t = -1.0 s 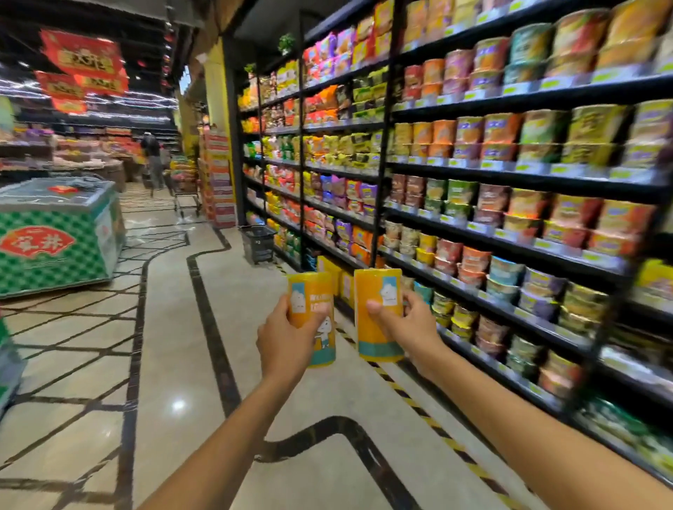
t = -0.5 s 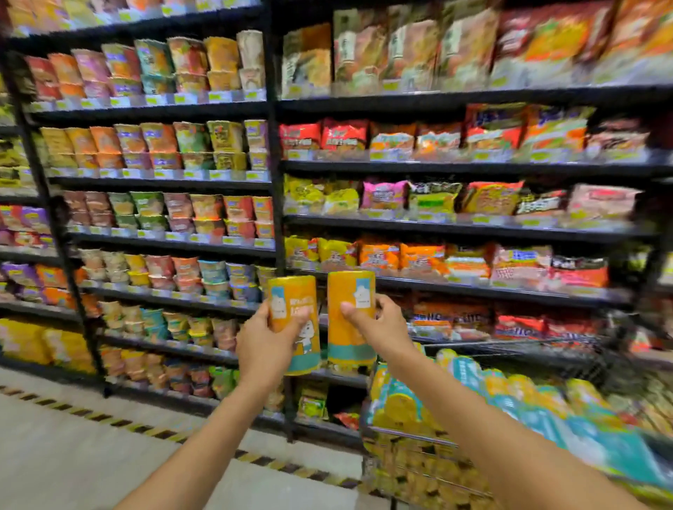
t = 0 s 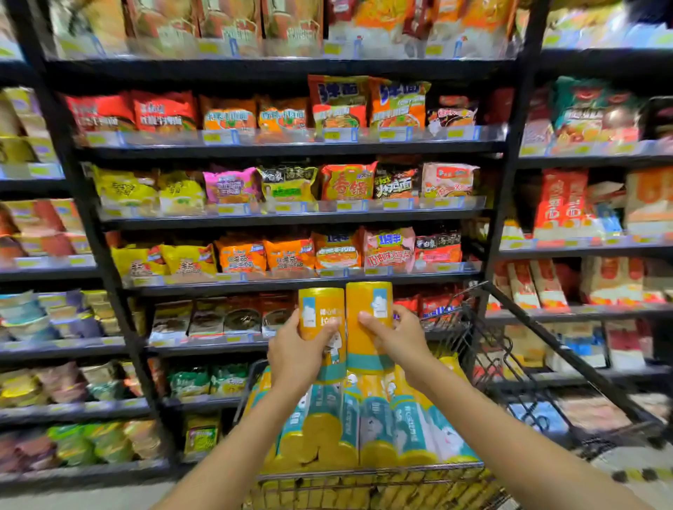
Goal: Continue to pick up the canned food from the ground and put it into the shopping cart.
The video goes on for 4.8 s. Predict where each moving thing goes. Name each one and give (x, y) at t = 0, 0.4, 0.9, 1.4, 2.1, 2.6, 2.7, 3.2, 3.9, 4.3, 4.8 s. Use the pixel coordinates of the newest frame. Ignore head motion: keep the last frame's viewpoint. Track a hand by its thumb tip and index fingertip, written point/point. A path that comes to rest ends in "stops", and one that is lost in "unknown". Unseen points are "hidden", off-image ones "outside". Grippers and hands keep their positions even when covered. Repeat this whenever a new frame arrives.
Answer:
yellow can with teal band: (323, 333) (384, 320) (408, 359) (417, 368) (416, 371) hidden hidden hidden hidden hidden hidden
yellow can with teal band: (369, 326) (423, 328) (443, 368) (442, 373) (448, 379) stops
left hand: (345, 312)/(328, 313) (395, 309)/(380, 312) (414, 349)/(406, 361) (423, 358)/(411, 374) (416, 348)/(391, 319) (347, 344)/(306, 320) (324, 370)/(273, 348) unknown
right hand: (355, 311)/(370, 313) (409, 321)/(423, 325) (429, 355)/(450, 366) (429, 361)/(451, 368) (423, 338)/(439, 317) (359, 335)/(352, 302) (333, 350)/(322, 314) outside unknown

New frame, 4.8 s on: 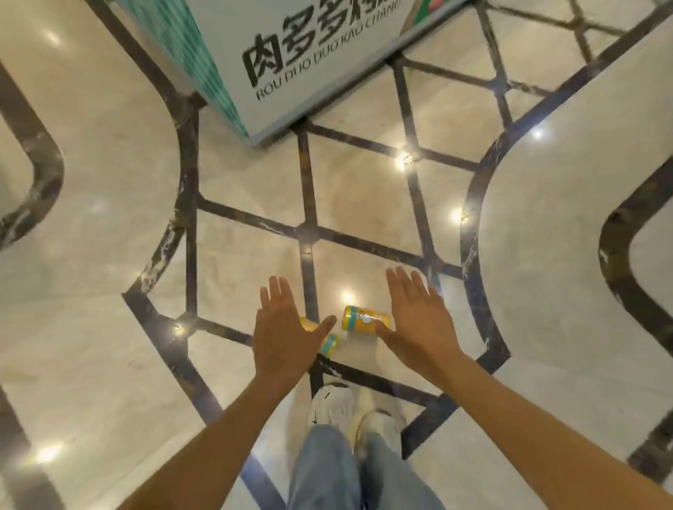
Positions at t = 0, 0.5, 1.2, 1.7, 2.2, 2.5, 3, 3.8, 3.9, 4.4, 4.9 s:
yellow can with teal band: (318, 338) (314, 333) (339, 267) hidden hidden hidden hidden hidden hidden hidden hidden
yellow can with teal band: (367, 321) (366, 318) (395, 258) hidden hidden hidden hidden hidden hidden hidden hidden
left hand: (334, 307)/(280, 273) (326, 328)/(296, 338) (359, 263)/(311, 233) unknown
right hand: (372, 308)/(388, 259) (360, 335)/(360, 307) (379, 259)/(407, 236) unknown

